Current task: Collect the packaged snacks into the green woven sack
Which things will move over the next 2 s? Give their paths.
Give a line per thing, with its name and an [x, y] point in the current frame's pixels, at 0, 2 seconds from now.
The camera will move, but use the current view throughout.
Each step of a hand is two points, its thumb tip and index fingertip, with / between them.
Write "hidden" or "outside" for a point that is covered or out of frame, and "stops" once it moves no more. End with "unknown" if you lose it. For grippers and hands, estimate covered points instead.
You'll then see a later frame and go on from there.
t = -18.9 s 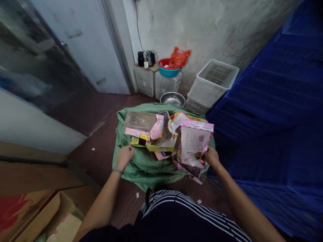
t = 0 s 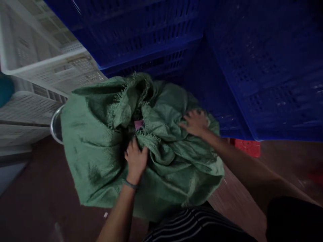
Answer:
green woven sack: [144, 148] [144, 129]
right hand: [180, 122]/[182, 118] [170, 135]/[176, 133]

